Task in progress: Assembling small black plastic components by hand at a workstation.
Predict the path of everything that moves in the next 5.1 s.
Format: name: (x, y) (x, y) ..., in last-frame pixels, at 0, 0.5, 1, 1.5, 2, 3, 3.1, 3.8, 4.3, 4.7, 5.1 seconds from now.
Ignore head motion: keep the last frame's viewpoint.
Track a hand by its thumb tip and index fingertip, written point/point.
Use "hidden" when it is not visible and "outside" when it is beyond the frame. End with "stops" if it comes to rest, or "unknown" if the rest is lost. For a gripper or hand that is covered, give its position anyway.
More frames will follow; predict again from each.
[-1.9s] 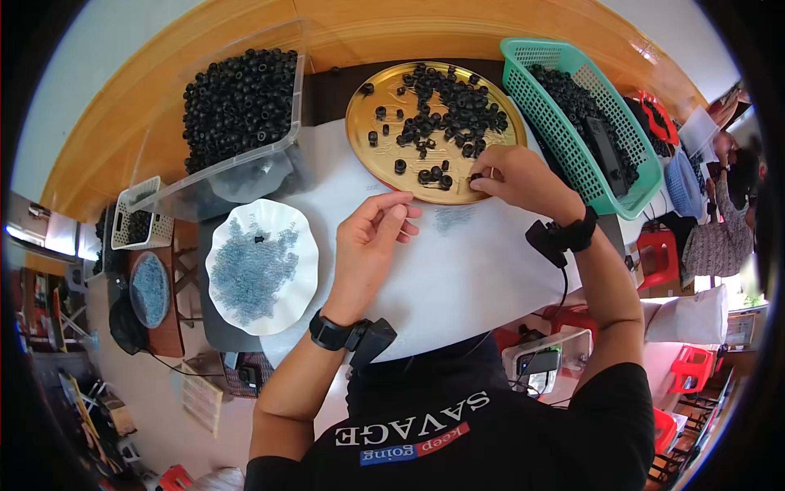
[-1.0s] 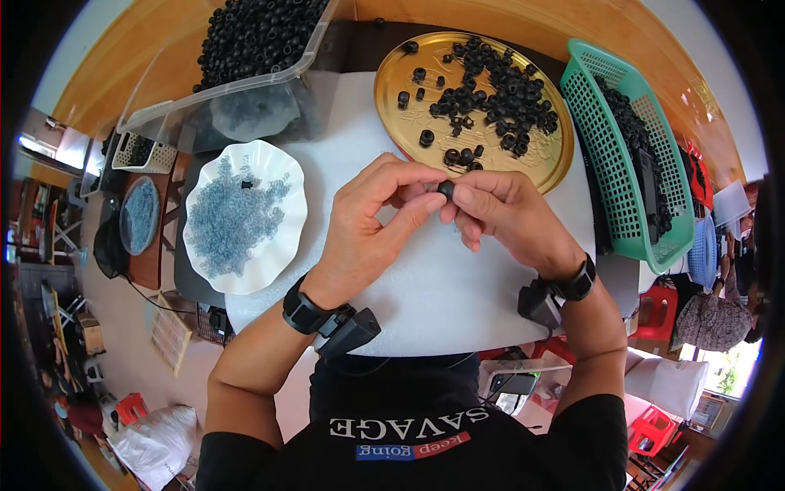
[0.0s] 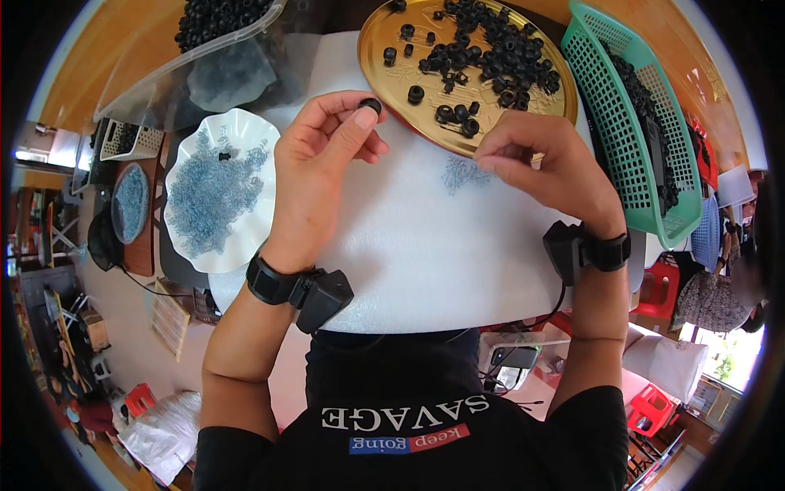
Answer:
black plastic ring housing: (370, 107) (366, 103) (374, 110) (419, 152) (427, 162) (433, 167) (433, 165) (410, 148) (412, 148) (415, 148) (425, 161)
small black plastic insert: (473, 108) (473, 108) (473, 108) (473, 108) (473, 108) (473, 108) (473, 108) (473, 108) (467, 109) (460, 110) (453, 110)
tiny translucent blue ring: hidden hidden hidden hidden (494, 196) (436, 164) (434, 162) (413, 145) (416, 145) (420, 146) (430, 159)
left hand: (368, 115)/(373, 100) (364, 112)/(369, 98) (371, 118)/(378, 102) (418, 163)/(424, 142) (423, 172)/(431, 154) (428, 176)/(434, 158) (428, 178)/(434, 158) (409, 162)/(414, 137) (411, 162)/(415, 137) (415, 162)/(417, 142) (420, 175)/(431, 145)
right hand: (493, 158)/(494, 155) (473, 197)/(467, 188) (478, 217)/(468, 213) (494, 219)/(487, 208) (507, 205)/(495, 195) (461, 188)/(443, 162) (470, 186)/(451, 158) (505, 109)/(502, 107) (487, 106)/(481, 101) (488, 115)/(485, 109) (475, 98)/(454, 96)

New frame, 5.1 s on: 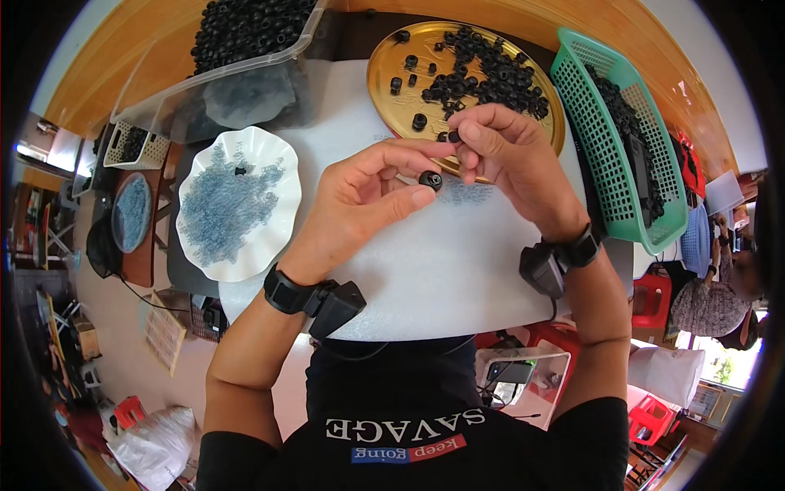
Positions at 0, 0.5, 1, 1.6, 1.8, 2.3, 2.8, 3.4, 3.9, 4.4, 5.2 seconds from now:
black plastic ring housing: (430, 180) (423, 172) (432, 178) (423, 165) (426, 167) (431, 172) (432, 173) (431, 177) (441, 183) (453, 205) (456, 211)
small black plastic insert: (454, 136) (445, 136) (445, 146) (444, 158) (450, 157) (445, 171) (446, 173) (450, 178) (453, 182) (466, 202) (470, 212)
tiny translucent blue ring: (434, 179) (428, 171) (437, 178) (428, 162) hidden hidden hidden hidden hidden hidden hidden
left hand: (426, 193)/(435, 167) (419, 188)/(426, 159) (428, 197)/(436, 166) (420, 175)/(426, 155) (424, 179)/(431, 160) (430, 184)/(436, 166) (432, 185)/(438, 168) (432, 194)/(436, 172) (437, 204)/(447, 174) (443, 220)/(462, 190) (451, 227)/(471, 189)
right hand: (473, 125)/(455, 124) (457, 146)/(445, 125) (455, 149)/(440, 131) (454, 167)/(436, 149) (459, 166)/(447, 148) (456, 176)/(449, 162) (455, 177)/(451, 165) (447, 181)/(446, 172) (468, 181)/(459, 172) (478, 198)/(458, 189) (484, 219)/(438, 202)

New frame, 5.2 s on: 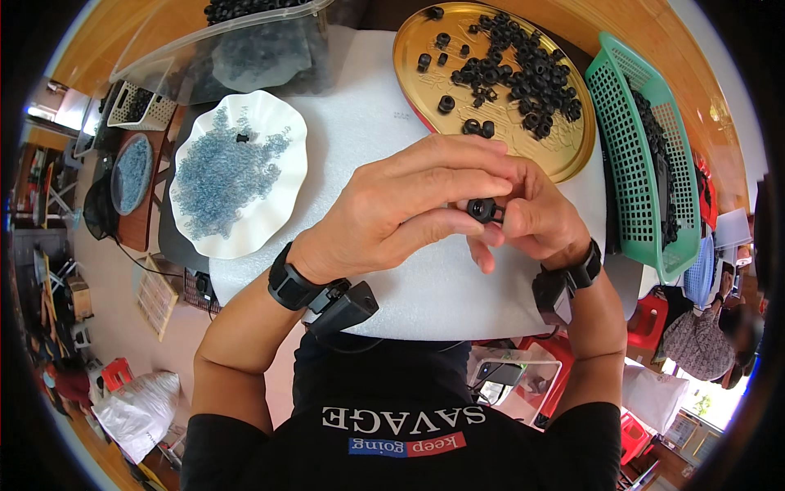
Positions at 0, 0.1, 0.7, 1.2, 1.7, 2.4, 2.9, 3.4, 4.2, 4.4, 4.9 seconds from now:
black plastic ring housing: (481, 210) (483, 208) (470, 217) (469, 199) (452, 157) (452, 157) (452, 158) (453, 158) (457, 157) stops
small black plastic insert: (498, 214) (500, 214) (492, 207) (485, 200) (466, 157) (469, 155) (464, 157) (468, 157) (477, 161) stops
left hand: (472, 227)/(502, 188) (472, 226)/(500, 185) (467, 231)/(490, 194) (461, 211)/(483, 175) (450, 172)/(461, 154) (446, 160)/(462, 155) (447, 162)/(460, 151) (451, 168)/(462, 142) (457, 178)/(468, 147) (458, 182)/(468, 150) (456, 175)/(469, 149)
right hand: (512, 224)/(461, 196) (518, 222)/(458, 194) (499, 220)/(448, 208) (500, 201)/(459, 194) (473, 172)/(470, 148) (482, 167)/(472, 146) (477, 171)/(473, 147) (481, 169)/(473, 151) (495, 164)/(483, 155) (490, 168)/(479, 160) (484, 171)/(480, 158)

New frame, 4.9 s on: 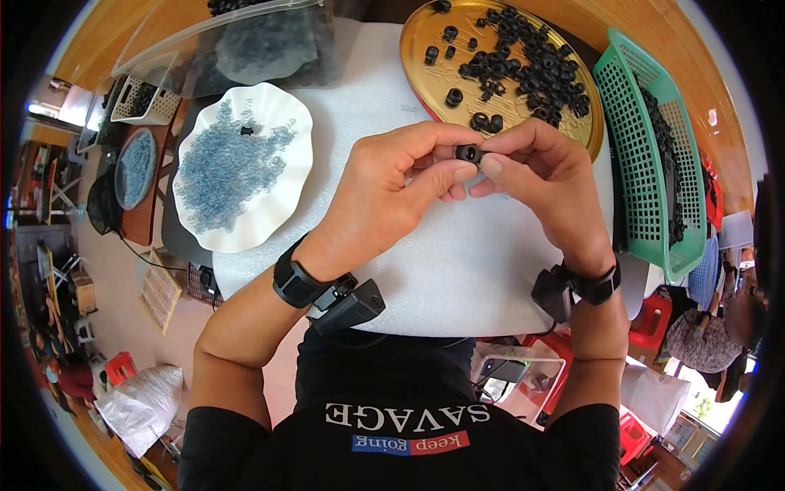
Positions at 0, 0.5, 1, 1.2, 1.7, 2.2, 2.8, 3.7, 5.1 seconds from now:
black plastic ring housing: (467, 153) (467, 152) (466, 151) (464, 151) (480, 174) (490, 215) (483, 215) hidden (460, 141)
small black plastic insert: (481, 156) (482, 156) (484, 154) (482, 154) (500, 181) (509, 222) hidden hidden hidden
left hand: (463, 170)/(476, 143) (466, 167)/(479, 137) (466, 175)/(479, 141) (461, 175)/(473, 140) (477, 204)/(500, 162) (482, 235)/(514, 196) (477, 225)/(504, 184) (472, 185)/(501, 175) (451, 155)/(472, 127)
right hand: (491, 165)/(487, 152) (501, 159)/(488, 156) (499, 155)/(488, 152) (500, 152)/(484, 154) (516, 188)/(460, 164) (509, 234)/(463, 188) (499, 227)/(440, 186) (496, 192)/(442, 173) (488, 145)/(459, 136)

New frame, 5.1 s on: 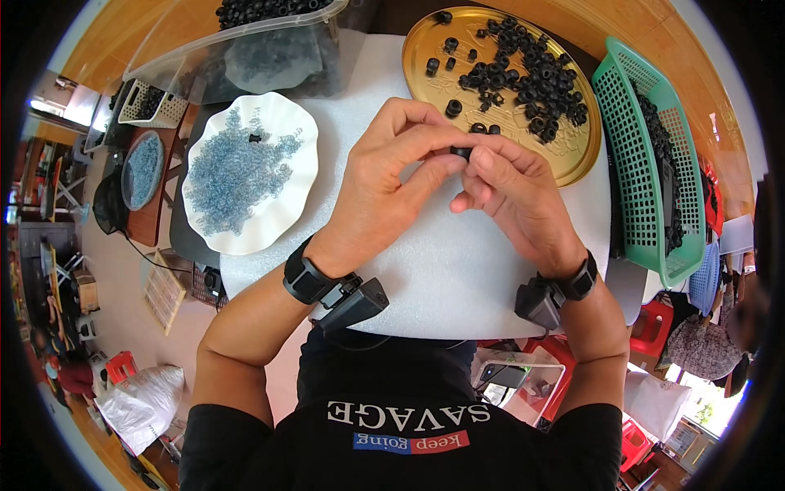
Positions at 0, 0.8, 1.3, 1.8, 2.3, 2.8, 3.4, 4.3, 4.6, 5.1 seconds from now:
black plastic ring housing: (460, 151) (458, 153) (457, 154) (458, 155) (461, 159) (462, 161) (462, 160) (465, 164) (462, 168) (476, 190)
left hand: (451, 164)/(471, 138) (450, 156)/(470, 138) (449, 155)/(471, 142) (449, 156)/(466, 147) (455, 161)/(471, 147) (462, 176)/(470, 147) (461, 178)/(472, 152) (462, 181)/(472, 156) (462, 186)/(466, 159) (463, 199)/(490, 170)
right hand: (486, 155)/(459, 147) (491, 156)/(473, 128) (489, 156)/(477, 136) (486, 164)/(482, 145) (483, 168)/(483, 155) (482, 167)/(485, 155) (489, 162)/(489, 153) (482, 172)/(486, 159) (484, 173)/(487, 164) (494, 197)/(475, 180)

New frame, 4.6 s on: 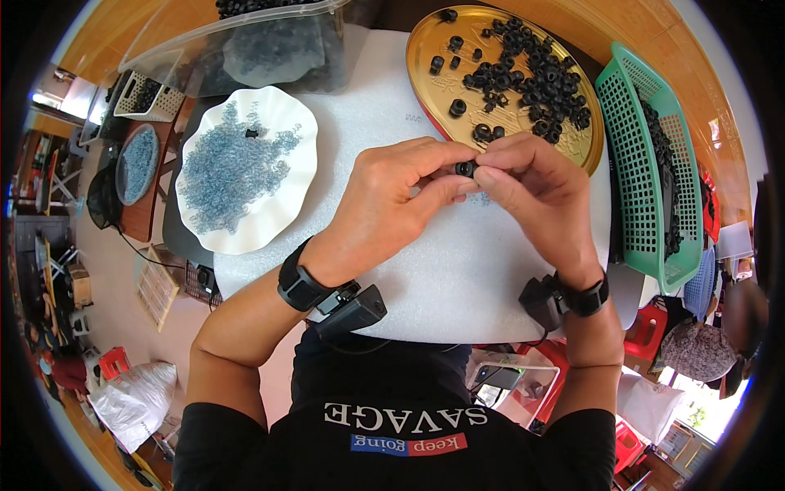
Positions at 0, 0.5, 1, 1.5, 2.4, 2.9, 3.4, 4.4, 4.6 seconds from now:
black plastic ring housing: (465, 169) (480, 193) (474, 196) (487, 199) hidden hidden hidden hidden hidden
black plastic ring housing: (498, 133) (498, 133) (498, 133) (498, 133) (498, 133) (499, 133) (503, 142) (506, 222) (507, 233)
left hand: (465, 188)/(470, 161) (466, 202)/(495, 173) (457, 203)/(487, 175) (473, 214)/(503, 174) (452, 161)/(463, 125) (446, 155)/(457, 135) (458, 168)/(477, 131) (485, 229)/(509, 197) (476, 237)/(496, 215)
right hand: (488, 175)/(491, 167) (499, 200)/(478, 182) (492, 203)/(447, 192) (521, 204)/(458, 202) (721, 162)/(702, 119) (507, 136)/(508, 122) (512, 158)/(491, 133) (531, 214)/(497, 211) (525, 234)/(501, 209)

